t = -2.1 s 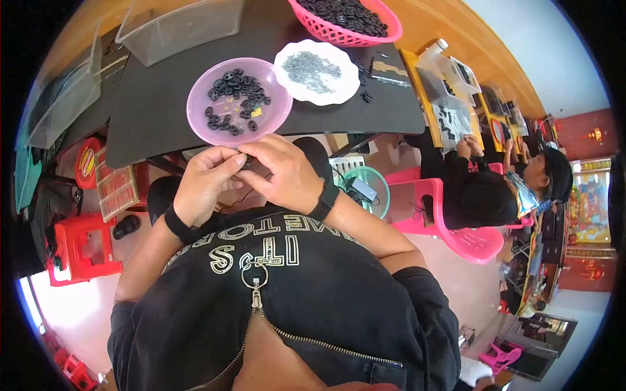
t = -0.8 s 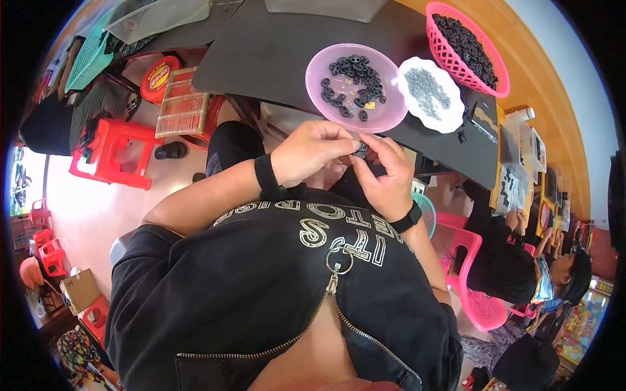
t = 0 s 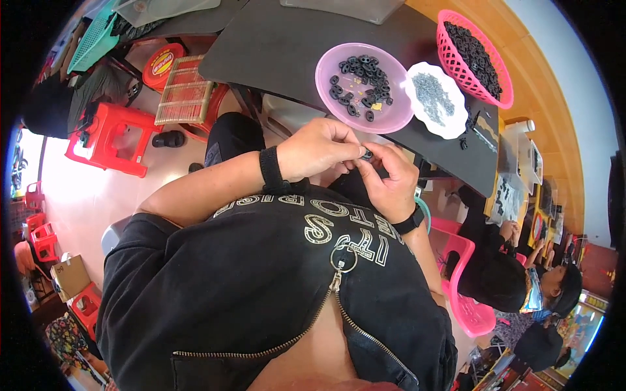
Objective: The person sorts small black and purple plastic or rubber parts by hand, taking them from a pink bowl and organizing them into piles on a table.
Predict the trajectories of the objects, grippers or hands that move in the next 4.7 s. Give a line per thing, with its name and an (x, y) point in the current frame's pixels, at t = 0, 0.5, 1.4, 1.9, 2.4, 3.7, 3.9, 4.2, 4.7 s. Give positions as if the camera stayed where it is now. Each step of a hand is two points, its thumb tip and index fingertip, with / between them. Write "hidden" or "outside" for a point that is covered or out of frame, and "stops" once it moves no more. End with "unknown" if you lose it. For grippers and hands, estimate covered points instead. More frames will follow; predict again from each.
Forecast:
left hand: (364, 147)/(360, 154) (363, 150)/(361, 157) (366, 143)/(362, 152) (363, 150)/(359, 160) (362, 148)/(359, 160) (356, 139)/(358, 147) (359, 141)/(360, 150) (358, 140)/(362, 147) (340, 91)/(342, 85)
right hand: (360, 160)/(366, 143) (360, 159)/(368, 148) (361, 159)/(370, 144) (358, 163)/(368, 157) (358, 161)/(370, 151) (433, 113)/(438, 109) (433, 109)/(435, 109) (440, 107)/(442, 107) (456, 116)/(454, 113)

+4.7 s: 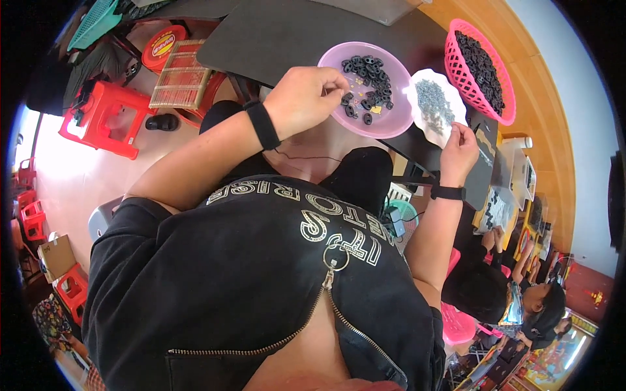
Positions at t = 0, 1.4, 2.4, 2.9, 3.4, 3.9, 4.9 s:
small black plastic insert: hidden (368, 121) (367, 155) (364, 159) (354, 135) (347, 127) (359, 140)
left hand: (340, 90)/(343, 84) (362, 123)/(367, 115) (363, 159)/(369, 153) (360, 162)/(364, 156) (352, 139)/(355, 134) (345, 131)/(348, 127) (357, 142)/(360, 140)
right hand: (455, 126)/(454, 123) (450, 155)/(455, 151) (377, 156)/(373, 154) (371, 157)/(368, 163) (391, 126)/(393, 121) (367, 106)/(372, 103) (392, 138)/(389, 135)

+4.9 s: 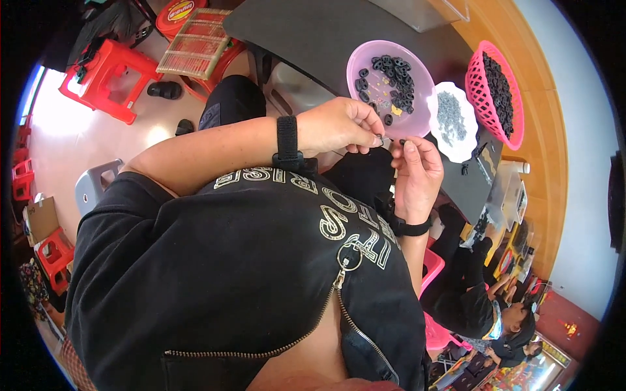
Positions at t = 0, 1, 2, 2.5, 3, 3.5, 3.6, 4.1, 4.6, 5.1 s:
black oval plastic housing: (403, 142) (390, 141) (387, 143) (395, 141) (393, 140) (388, 140) (386, 140) (384, 141) (382, 146) (383, 147)
right hand: (411, 142)/(408, 139) (397, 145)/(400, 136) (392, 146)/(394, 135) (400, 145)/(403, 136) (400, 143)/(401, 134) (395, 144)/(396, 133) (392, 145)/(393, 134) (388, 145)/(390, 134) (387, 144)/(388, 132) (371, 152)/(386, 131)

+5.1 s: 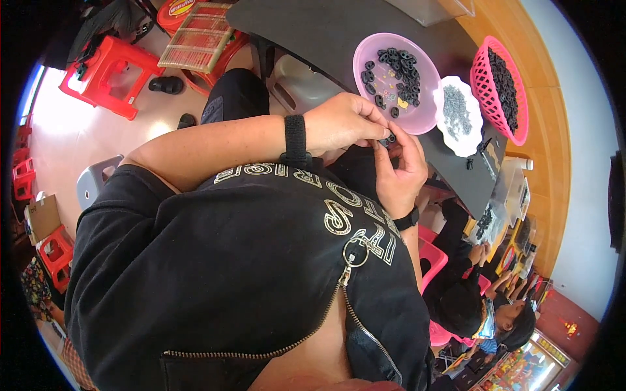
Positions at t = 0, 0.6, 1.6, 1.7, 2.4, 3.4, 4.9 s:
small black plastic insert: hidden hidden hidden hidden hidden (422, 104) (381, 130)
right hand: (377, 144)/(392, 123) (378, 143)/(391, 128) (380, 144)/(392, 130) (381, 144)/(393, 131) (422, 106)/(427, 91) (425, 107)/(424, 100) (433, 125)/(432, 118)

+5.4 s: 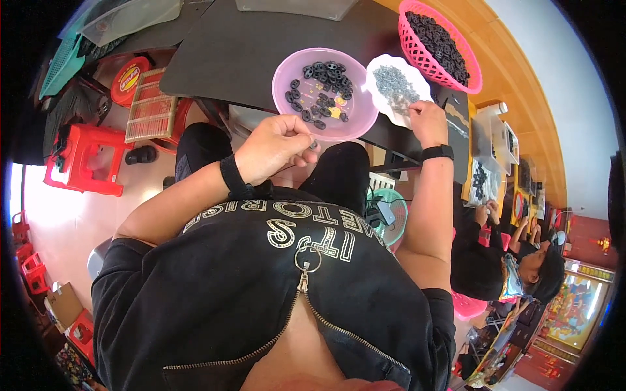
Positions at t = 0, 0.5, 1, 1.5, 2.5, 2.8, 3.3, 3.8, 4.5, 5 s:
small black plastic insert: (314, 145) (318, 136) (325, 134) (327, 141) (326, 139) (322, 137) (317, 134) (318, 132) (321, 136) (322, 140)
black oval plastic housing: hidden hidden hidden hidden hidden hidden hidden (337, 103) (352, 122) (350, 132)
tiny metal spring: hidden (412, 106) (335, 140) (333, 142) hidden hidden (321, 129) (321, 127) hidden hidden
left hand: (311, 136)/(311, 140) (315, 130)/(318, 131) (323, 136)/(325, 136) (325, 142)/(327, 143) (319, 127)/(323, 141) (322, 137)/(322, 152) (312, 126)/(314, 132) (313, 127)/(313, 133) (317, 128)/(319, 135) (320, 133)/(321, 138)
right hand: (414, 108)/(413, 107) (412, 107)/(412, 107) (343, 139)/(342, 132) (338, 142)/(336, 138) (330, 146)/(331, 142) (329, 150)/(326, 138) (333, 113)/(333, 104) (341, 113)/(345, 107) (360, 121)/(359, 115) (351, 133)/(354, 124)

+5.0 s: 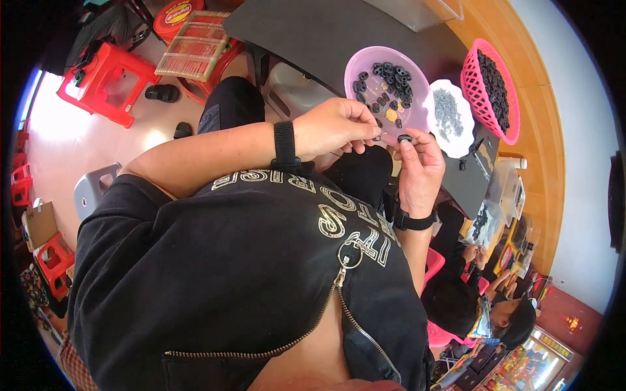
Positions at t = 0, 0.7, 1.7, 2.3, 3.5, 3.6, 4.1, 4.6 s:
black oval plastic housing: (404, 139) (390, 138) (385, 136) (386, 132) (384, 133) (383, 134) stops
right hand: (404, 140)/(410, 133) (390, 142)/(393, 131) (391, 139)/(390, 127) (390, 136)/(390, 123) (375, 142)/(388, 121) (374, 142)/(387, 122) (372, 142)/(385, 122) (369, 143)/(381, 125)

